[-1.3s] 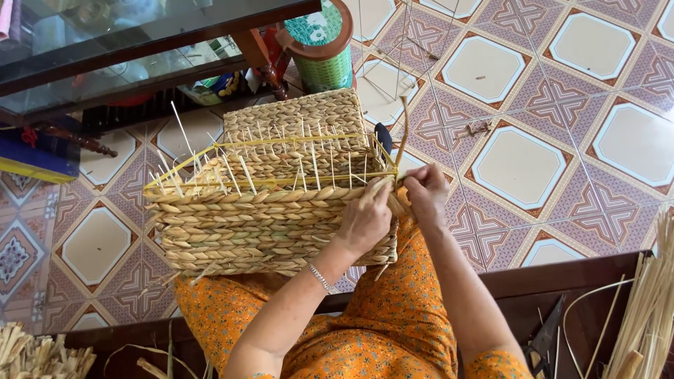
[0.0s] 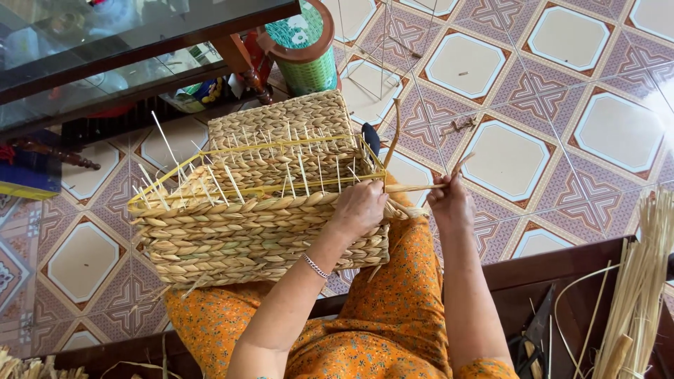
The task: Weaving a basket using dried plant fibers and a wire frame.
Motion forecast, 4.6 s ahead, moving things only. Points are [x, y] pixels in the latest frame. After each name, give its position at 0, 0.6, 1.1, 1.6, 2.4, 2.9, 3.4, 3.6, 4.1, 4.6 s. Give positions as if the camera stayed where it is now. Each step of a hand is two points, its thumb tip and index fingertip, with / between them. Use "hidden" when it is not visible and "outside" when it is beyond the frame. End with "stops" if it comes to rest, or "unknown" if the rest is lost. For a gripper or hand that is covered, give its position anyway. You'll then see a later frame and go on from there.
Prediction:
partly woven basket with yellow wire frame: [260, 219] [266, 217] [262, 223] [236, 242] [278, 234] [265, 247] [253, 254] [246, 257] [264, 250] [264, 245]
left hand: [385, 193]/[379, 197] [386, 189]/[380, 198] [388, 184]/[380, 193] [240, 231]/[236, 250] [177, 263]/[181, 269] [194, 256]/[161, 253] [205, 275]/[202, 245] [223, 291]/[204, 260] [230, 266]/[205, 246] [218, 270]/[214, 271]
right hand: [459, 174]/[443, 178] [415, 192]/[415, 187] [397, 187]/[402, 197] [368, 198]/[372, 196] [370, 215]/[382, 220] [332, 244]/[338, 230] [248, 247]/[245, 244] [184, 291]/[167, 290] [273, 228]/[285, 222] [236, 247]/[252, 236]

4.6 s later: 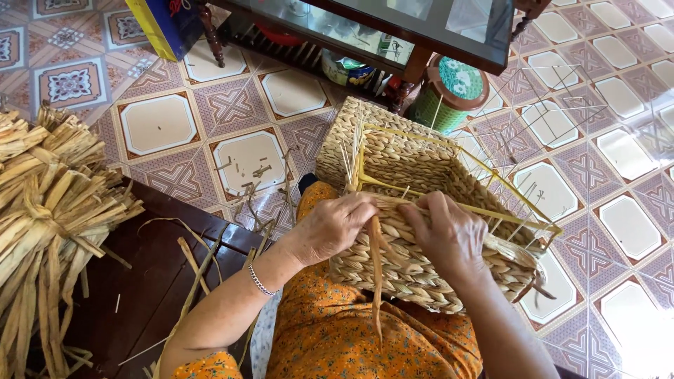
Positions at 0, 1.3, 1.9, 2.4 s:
left hand: [372, 212]/[369, 211] [390, 233]/[406, 194] [397, 211]/[399, 205] [397, 195]/[390, 198]
right hand: [403, 207]/[424, 210] [431, 204]/[437, 205] [421, 208]/[444, 209] [426, 225]/[444, 236]

